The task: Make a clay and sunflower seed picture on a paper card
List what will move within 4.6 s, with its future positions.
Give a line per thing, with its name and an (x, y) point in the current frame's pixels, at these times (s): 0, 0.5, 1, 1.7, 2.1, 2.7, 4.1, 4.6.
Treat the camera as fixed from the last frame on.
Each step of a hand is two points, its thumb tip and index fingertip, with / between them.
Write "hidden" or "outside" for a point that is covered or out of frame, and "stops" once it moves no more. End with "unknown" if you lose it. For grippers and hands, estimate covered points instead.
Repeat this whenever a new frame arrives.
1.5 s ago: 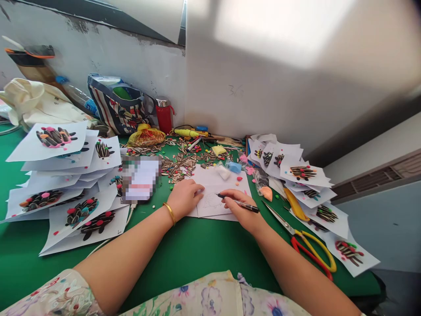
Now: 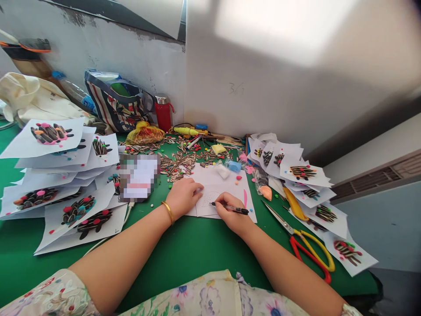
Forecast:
black pen: (232, 208) (233, 207) (234, 206) (234, 204) (236, 203) (237, 203) (240, 200) (237, 211)
right hand: (218, 203)/(217, 206) (219, 203)/(218, 205) (220, 201)/(219, 204) (222, 200)/(220, 202) (223, 199)/(221, 200) (223, 198)/(221, 199) (228, 195)/(225, 197) (223, 203)/(221, 205)

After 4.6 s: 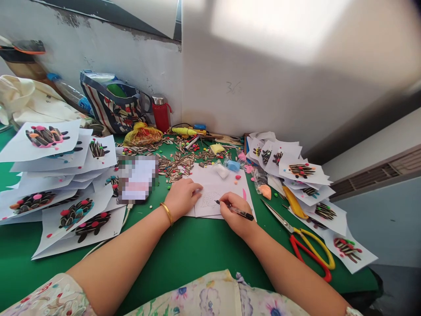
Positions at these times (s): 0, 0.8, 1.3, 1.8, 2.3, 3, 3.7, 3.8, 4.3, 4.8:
black pen: (236, 211) (233, 208) (233, 207) (234, 206) (237, 204) (236, 204) (238, 202) stops
right hand: (222, 203)/(220, 205) (219, 204)/(217, 206) (219, 203)/(218, 205) (221, 202)/(219, 203) (223, 200)/(221, 202) (223, 199)/(221, 201) (225, 198)/(223, 199) stops

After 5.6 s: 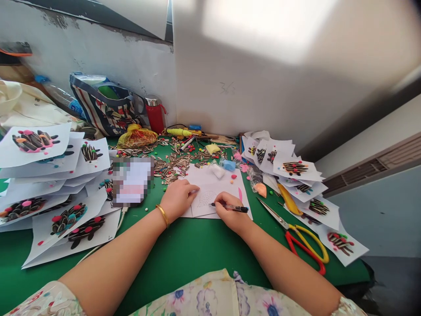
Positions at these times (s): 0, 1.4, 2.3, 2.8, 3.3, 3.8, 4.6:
black pen: (231, 207) (232, 204) (235, 202) (236, 201) (237, 201) (238, 200) (235, 205)
right hand: (218, 204)/(216, 206) (220, 201)/(218, 203) (222, 198)/(220, 200) (223, 197)/(222, 200) (224, 196)/(223, 199) (225, 196)/(223, 199) (222, 202)/(219, 204)

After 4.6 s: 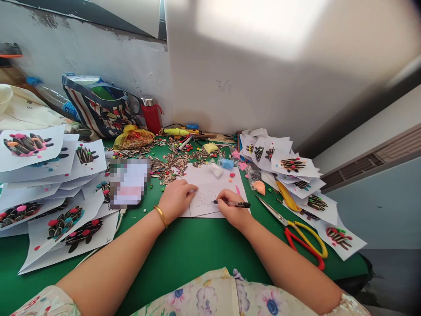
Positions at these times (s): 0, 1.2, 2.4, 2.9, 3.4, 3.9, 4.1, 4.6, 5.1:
black pen: (234, 204) (235, 201) (235, 200) (238, 211) (234, 186) stops
white clay in clear plastic bag: (216, 170) (216, 170) (216, 170) (216, 170) (212, 169) (204, 185) (205, 188) (211, 193) (213, 196)
left hand: (194, 192)/(198, 189) (194, 192)/(198, 190) (195, 191)/(197, 188) (195, 191)/(197, 188) (195, 196)/(196, 194) (194, 186)/(195, 180) (197, 188)/(199, 185) (203, 194)/(207, 191) (204, 197)/(207, 194)
right hand: (220, 201)/(218, 203) (222, 198)/(221, 201) (221, 194)/(218, 194) (235, 187)/(227, 181) (215, 175)/(219, 171) (209, 195)/(206, 179) (208, 195)/(206, 181) (212, 194)/(210, 192) (211, 197)/(210, 192)

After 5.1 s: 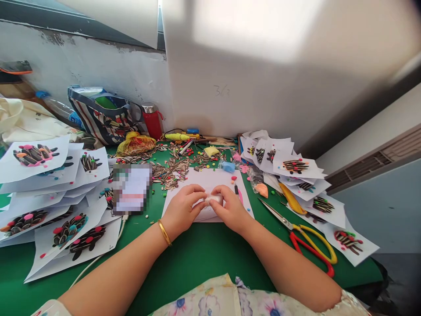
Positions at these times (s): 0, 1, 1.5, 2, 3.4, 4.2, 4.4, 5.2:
white clay in clear plastic bag: (214, 200) (210, 202) (211, 200) (211, 200) (212, 202) (212, 200) (212, 198) (227, 177)
left hand: (206, 202)/(209, 198) (204, 202)/(208, 202) (206, 201)/(206, 197) (204, 199)/(205, 198) (203, 199)/(206, 200) (201, 198)/(206, 197) (199, 195)/(202, 195) (203, 192)/(199, 195)
right hand: (212, 201)/(212, 196) (214, 198)/(211, 199) (213, 199)/(210, 197) (211, 202)/(210, 197) (212, 199)/(212, 199) (211, 199)/(211, 197) (212, 196)/(213, 195) (228, 183)/(224, 171)

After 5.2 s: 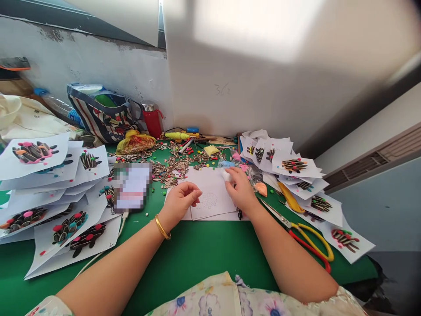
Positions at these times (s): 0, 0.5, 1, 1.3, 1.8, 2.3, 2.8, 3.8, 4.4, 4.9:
small piece of white clay: (199, 191) (206, 197) (204, 197) (203, 201) (208, 202) hidden hidden hidden (208, 199) (210, 200)
left hand: (203, 191)/(199, 193) (207, 197)/(203, 197) (205, 195)/(205, 192) (208, 200)/(206, 186) (211, 201)/(211, 207) (196, 183)/(196, 180) (203, 181)/(201, 181) (212, 202)/(210, 208) (208, 196)/(208, 205) (210, 200)/(210, 206)
right hand: (228, 182)/(224, 170) (207, 203)/(204, 198) (204, 203)/(204, 197) (204, 206)/(199, 200) (208, 207)/(205, 201) (216, 202)/(212, 190) (217, 202)/(213, 190) (208, 206)/(203, 200) (211, 201)/(207, 196) (210, 203)/(207, 199)

